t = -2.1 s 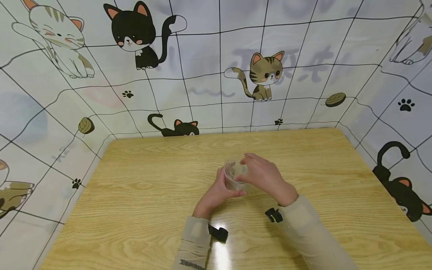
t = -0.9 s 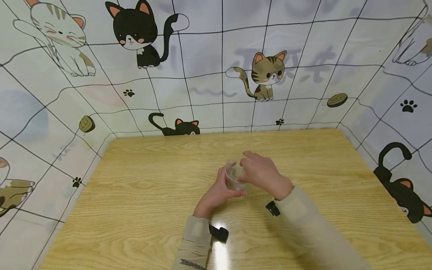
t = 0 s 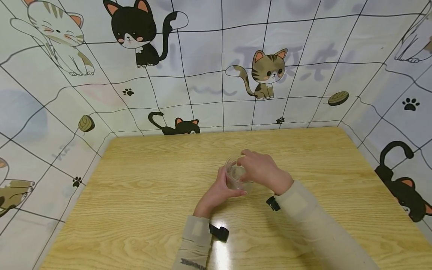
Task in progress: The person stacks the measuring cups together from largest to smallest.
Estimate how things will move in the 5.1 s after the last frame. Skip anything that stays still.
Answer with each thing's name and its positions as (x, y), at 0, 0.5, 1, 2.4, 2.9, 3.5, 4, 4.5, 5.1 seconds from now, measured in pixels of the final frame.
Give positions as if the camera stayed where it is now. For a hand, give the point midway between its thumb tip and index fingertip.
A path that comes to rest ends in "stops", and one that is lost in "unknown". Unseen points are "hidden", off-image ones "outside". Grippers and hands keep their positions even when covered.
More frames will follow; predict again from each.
right hand: (242, 175) (243, 175) (243, 176) (244, 175) (244, 175) (240, 169) (238, 162) (246, 153) (250, 155)

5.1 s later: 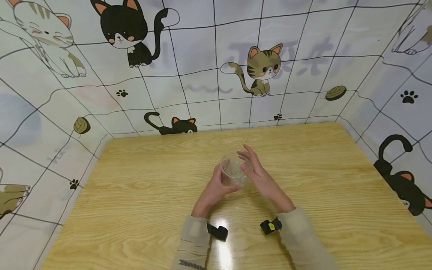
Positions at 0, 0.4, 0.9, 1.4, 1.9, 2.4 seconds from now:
stack of clear measuring cups: (235, 169) (235, 167) (232, 163) (233, 162) (231, 161) (227, 162)
left hand: (237, 173) (236, 172) (232, 168) (230, 166) (227, 165) (224, 165)
right hand: (246, 155) (246, 154) (243, 154) (243, 157) (241, 158) (237, 159)

